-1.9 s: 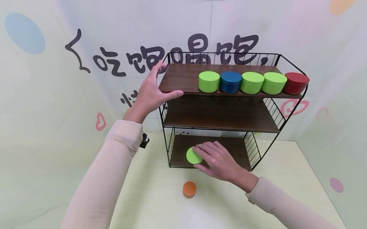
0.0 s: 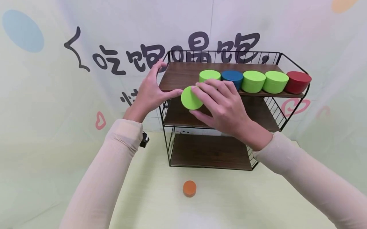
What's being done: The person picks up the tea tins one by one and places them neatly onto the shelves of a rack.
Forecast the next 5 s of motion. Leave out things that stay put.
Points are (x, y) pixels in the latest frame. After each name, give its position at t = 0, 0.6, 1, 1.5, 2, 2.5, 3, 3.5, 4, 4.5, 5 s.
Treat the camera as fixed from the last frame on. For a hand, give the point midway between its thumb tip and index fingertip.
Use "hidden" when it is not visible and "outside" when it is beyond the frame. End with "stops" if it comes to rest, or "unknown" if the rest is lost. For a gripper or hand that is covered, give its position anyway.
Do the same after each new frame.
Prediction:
round lime green tea tin: (192, 98) (188, 78) (188, 76) (189, 78) stops
right hand: (186, 100) (182, 80) (181, 76) (182, 77) (183, 77) (190, 66) (190, 98) (185, 131) (180, 152) (181, 170) (181, 180)

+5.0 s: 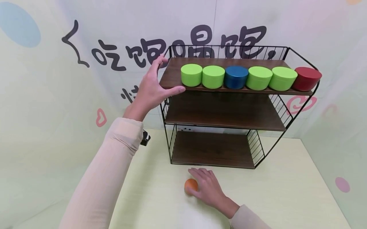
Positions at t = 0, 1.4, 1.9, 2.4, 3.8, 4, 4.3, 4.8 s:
round orange tea tin: (191, 187) (191, 187) (191, 186) (190, 181) (186, 137) (185, 131) (182, 123) (175, 99)
right hand: (183, 178) (182, 185) (183, 185) (183, 180) (178, 138) (177, 132) (175, 124) (167, 100)

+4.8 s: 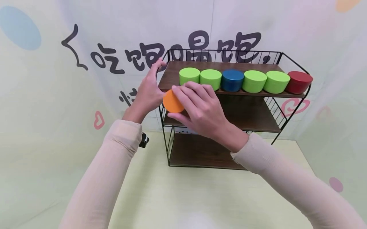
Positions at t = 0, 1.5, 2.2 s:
round orange tea tin: (174, 101) (167, 77) (168, 78)
right hand: (166, 102) (162, 74) (193, 54)

